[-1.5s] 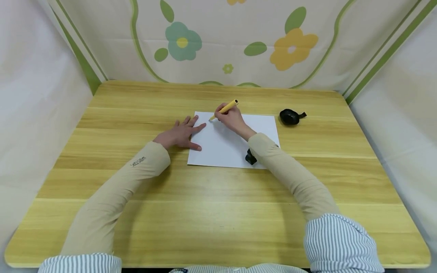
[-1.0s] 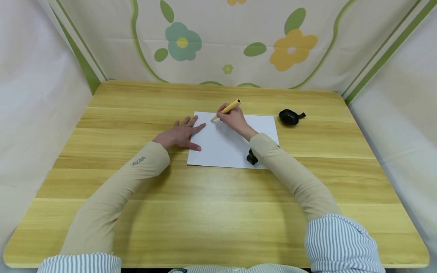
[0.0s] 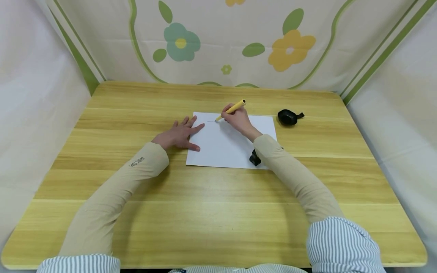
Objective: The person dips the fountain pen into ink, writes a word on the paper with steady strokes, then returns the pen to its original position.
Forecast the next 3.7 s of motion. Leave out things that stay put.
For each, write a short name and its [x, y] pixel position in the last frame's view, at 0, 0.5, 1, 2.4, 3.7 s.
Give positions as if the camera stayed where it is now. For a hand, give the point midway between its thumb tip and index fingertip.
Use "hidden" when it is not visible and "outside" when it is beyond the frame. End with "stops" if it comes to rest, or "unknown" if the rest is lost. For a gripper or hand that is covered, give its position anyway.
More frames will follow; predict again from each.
yellow fountain pen: [231, 110] [235, 109] [239, 110] [253, 112] [268, 114]
right hand: [222, 112] [226, 113] [230, 113] [245, 114] [259, 115]

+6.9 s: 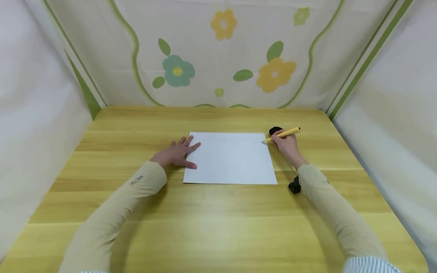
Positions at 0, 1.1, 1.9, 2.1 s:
yellow fountain pen: [282, 135] [278, 130] [245, 126] [245, 126]
right hand: [274, 136] [269, 131] [238, 127] [238, 128]

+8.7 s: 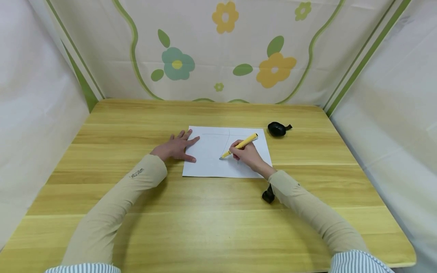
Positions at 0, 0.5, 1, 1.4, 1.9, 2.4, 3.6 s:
yellow fountain pen: [239, 146] [236, 150] [236, 150] [235, 152] [231, 155] [230, 156] [247, 123]
right hand: [230, 149] [228, 153] [226, 155] [225, 156] [222, 160] [220, 162] [240, 125]

